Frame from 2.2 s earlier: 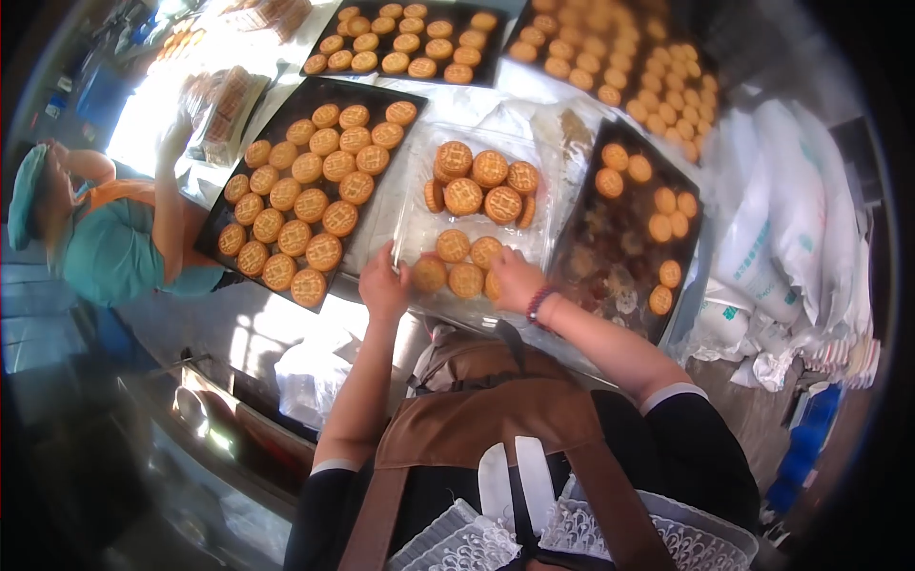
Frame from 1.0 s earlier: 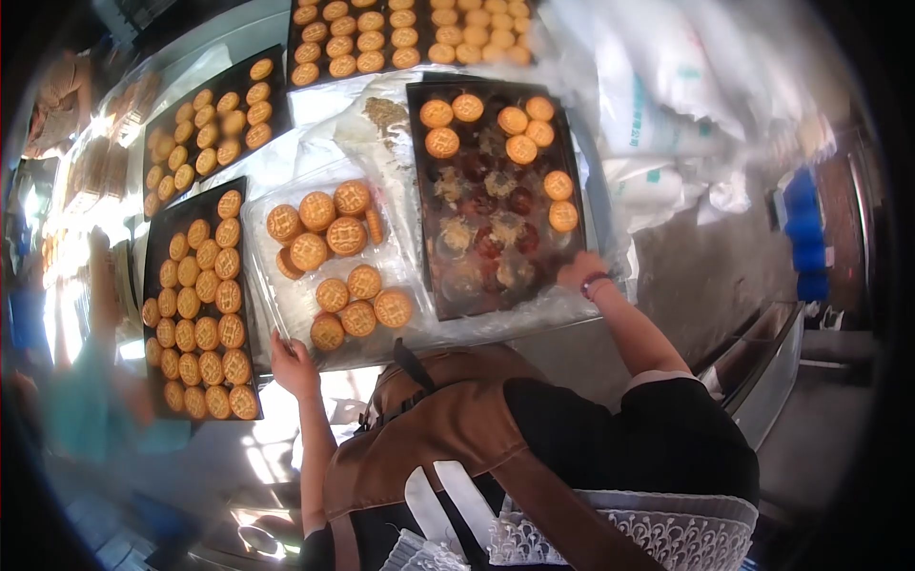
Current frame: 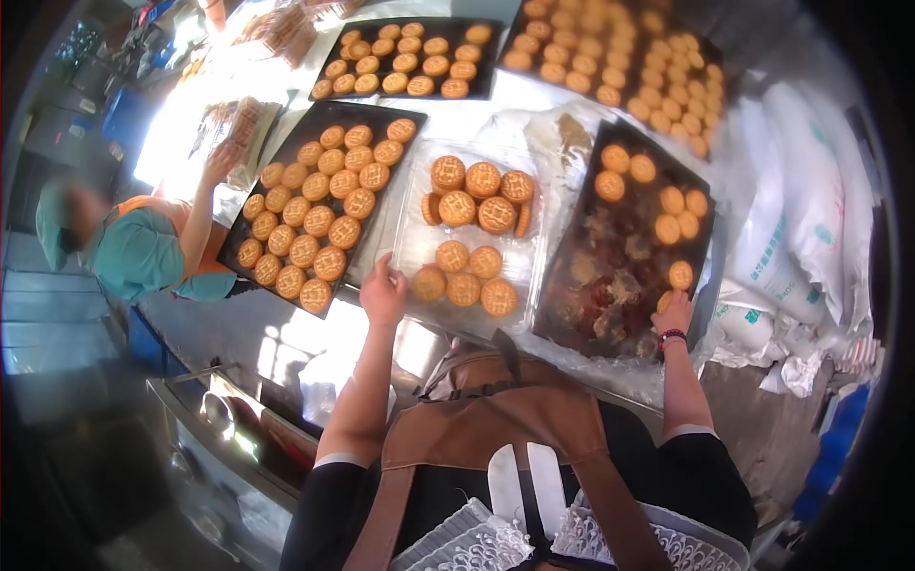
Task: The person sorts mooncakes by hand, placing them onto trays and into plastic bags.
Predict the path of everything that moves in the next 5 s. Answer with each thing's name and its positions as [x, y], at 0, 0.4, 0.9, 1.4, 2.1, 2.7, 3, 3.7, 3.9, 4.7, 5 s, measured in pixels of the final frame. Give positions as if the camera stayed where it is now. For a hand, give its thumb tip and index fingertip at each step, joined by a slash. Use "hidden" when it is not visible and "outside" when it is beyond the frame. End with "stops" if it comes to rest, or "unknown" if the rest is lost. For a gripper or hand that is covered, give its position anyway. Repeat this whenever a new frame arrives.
round golden mooncake: [668, 301] [621, 283] hidden hidden hidden hidden hidden hidden hidden hidden hidden
round golden mooncake: [681, 274] [681, 274] [681, 274] [681, 274] [680, 277] [670, 278] [660, 269] [641, 250] [633, 248] hidden hidden
round golden mooncake: [668, 228] [668, 228] [668, 228] [668, 228] [668, 228] [668, 228] [668, 219] [647, 252] [632, 258] hidden hidden
right hand: [656, 316]/[672, 291] [606, 296]/[617, 273] [433, 265]/[427, 256] [430, 269]/[430, 264] [656, 290]/[666, 275] [672, 273]/[674, 268] [662, 226]/[678, 209] [634, 263]/[649, 233] [625, 258]/[634, 236] [480, 275]/[485, 241] [484, 277]/[486, 245]

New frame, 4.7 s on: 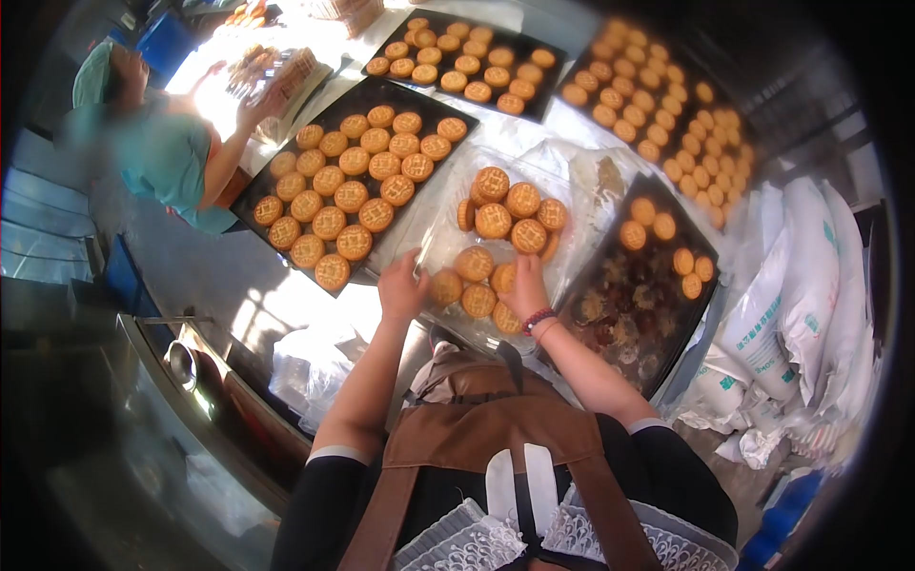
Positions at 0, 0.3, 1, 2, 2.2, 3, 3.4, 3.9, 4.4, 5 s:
round golden mooncake: [632, 234] [632, 234] [630, 233] [586, 246] [490, 297] hidden hidden hidden hidden hidden
round golden mooncake: [642, 211] [642, 211] [642, 211] [595, 244] [496, 293] hidden hidden hidden hidden hidden
round golden mooncake: [663, 226] [663, 226] [663, 226] [663, 226] [663, 226] [663, 226] [663, 226] [663, 226] [663, 226] [614, 243]
round golden mooncake: [683, 261] [683, 261] [683, 261] [683, 261] [683, 261] [683, 261] [683, 261] [683, 261] [684, 246] [623, 244]
right hand: [502, 290]/[516, 260] [507, 293]/[518, 263] [624, 238]/[646, 227] [580, 261]/[580, 232] [491, 309]/[487, 274] [449, 294]/[441, 264] [528, 303]/[518, 288] [659, 276]/[671, 263] [673, 248]/[687, 236] [611, 258]/[616, 228]

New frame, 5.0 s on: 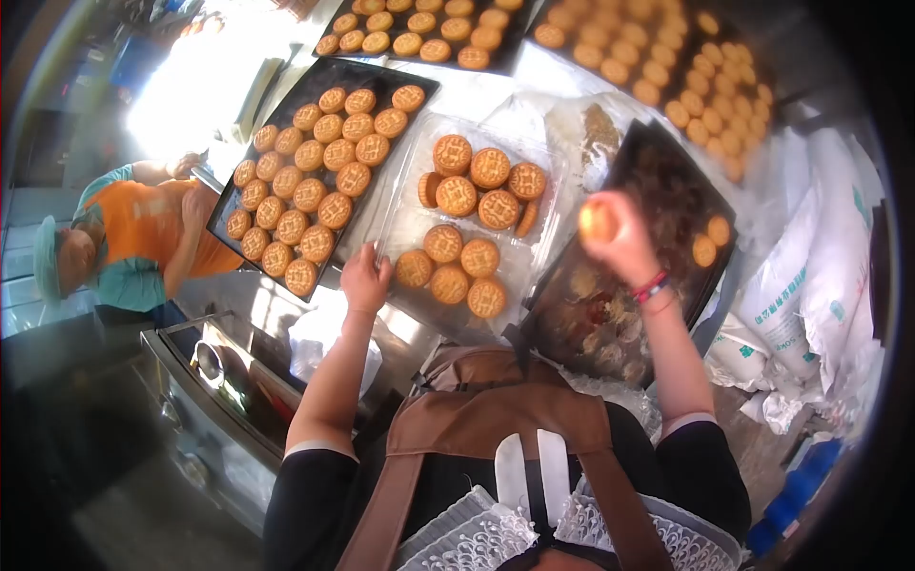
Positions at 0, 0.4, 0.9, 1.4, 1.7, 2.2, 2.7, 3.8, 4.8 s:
round golden mooncake: [593, 220] [478, 296] [426, 294] [435, 291] hidden hidden hidden hidden hidden
round golden mooncake: [603, 221] [484, 295] hidden hidden hidden hidden hidden hidden hidden
left hand: [384, 259]/[376, 247] [382, 262]/[373, 249] [381, 264]/[372, 253] [375, 259]/[359, 241] [436, 297]/[428, 268] [436, 296]/[432, 270] [427, 285]/[425, 277] [380, 381]/[377, 382] [450, 309]/[452, 278]
right hand: [589, 240]/[593, 202] [480, 312]/[469, 277] [438, 304]/[419, 277] [444, 304]/[428, 274] [466, 296]/[468, 266] [467, 298]/[469, 283] [451, 298]/[454, 277] [447, 299]/[467, 274] [572, 310]/[580, 294]

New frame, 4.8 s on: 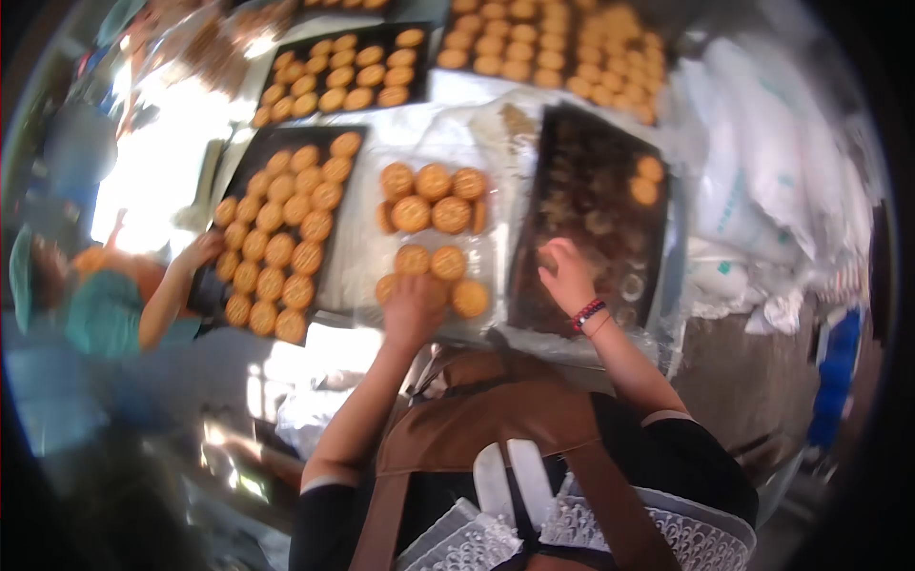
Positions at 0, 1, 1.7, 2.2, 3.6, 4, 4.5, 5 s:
round golden mooncake: [643, 190] [647, 173] [563, 214] hidden hidden hidden hidden hidden
round golden mooncake: [650, 170] [649, 162] [573, 209] hidden hidden hidden hidden hidden
left hand: [437, 311]/[430, 280] [389, 362]/[378, 346] [373, 351]/[362, 337] [354, 383]/[342, 369] [422, 272]/[406, 235] [363, 283]/[347, 257] [397, 292]/[397, 267] [447, 299]/[456, 286]
right hand: [544, 270]/[546, 253] [643, 176]/[653, 156] [563, 229]/[560, 203] [408, 265]/[391, 264] [446, 269]/[460, 250] [475, 271]/[485, 250] [536, 295]/[542, 293] [560, 328]/[560, 326]

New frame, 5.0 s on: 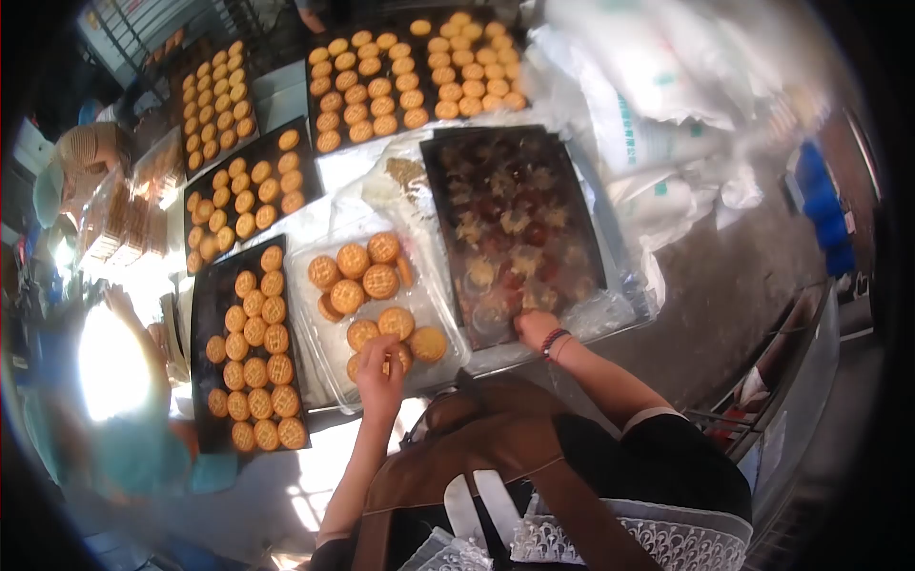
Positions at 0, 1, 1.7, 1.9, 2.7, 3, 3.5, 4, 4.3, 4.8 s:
stained dark baking tray: [512, 228] [544, 205] [557, 187] [577, 196] [394, 496] outside [484, 536] [504, 516] [506, 526] [497, 531]
left hand: [397, 355]/[397, 340] [496, 336]/[492, 321] [494, 206]/[511, 195] [516, 226]/[532, 223] outside outside [516, 559]/[510, 548] [518, 544]/[519, 552] [522, 544]/[519, 550] [522, 564]/[516, 565]
right hand: [522, 329]/[522, 328] [591, 262]/[598, 255] [625, 237]/[642, 239] [644, 242]/[662, 251] [676, 447]/[704, 449] [617, 510]/[619, 522] [538, 526]/[535, 525] [548, 511]/[535, 515] [588, 413]/[580, 411] [607, 397]/[603, 392]

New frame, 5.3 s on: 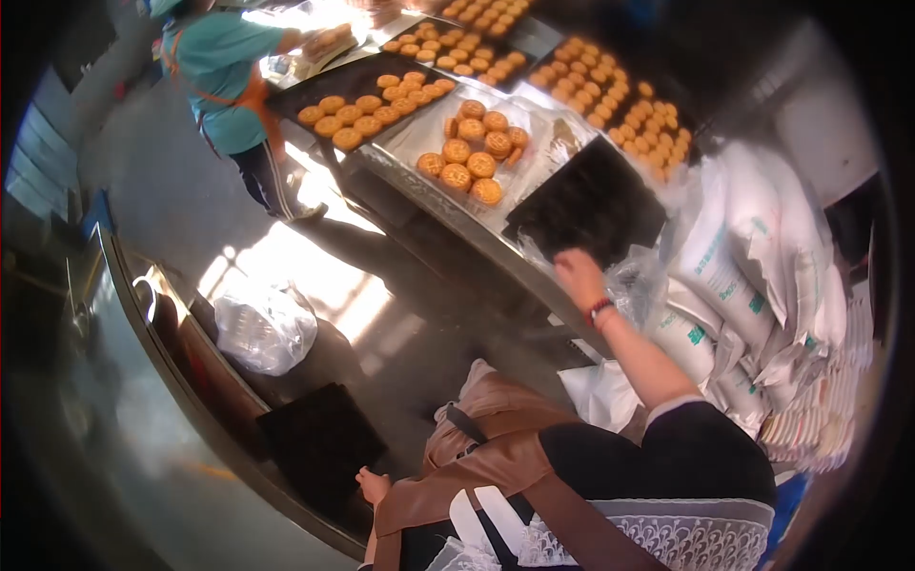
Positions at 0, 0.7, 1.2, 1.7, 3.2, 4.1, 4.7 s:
black baking tray: [589, 211] [589, 211] [602, 215] [615, 200] [647, 206] [513, 233] [278, 458]
crumpled clear plastic sheet: [622, 283] [646, 299] [601, 336] stops
left hand: [381, 477]/[362, 468] [381, 408]/[369, 401] [380, 387]/[369, 379] [384, 398]/[375, 389] [638, 190]/[635, 185] [319, 302]/[361, 243] [231, 475]/[229, 471]
right hand: [558, 269]/[558, 264] [613, 325]/[611, 325] [560, 271]/[558, 271] [602, 244]/[605, 240] [709, 280]/[718, 263] [695, 252]/[677, 242] [403, 398]/[398, 403]

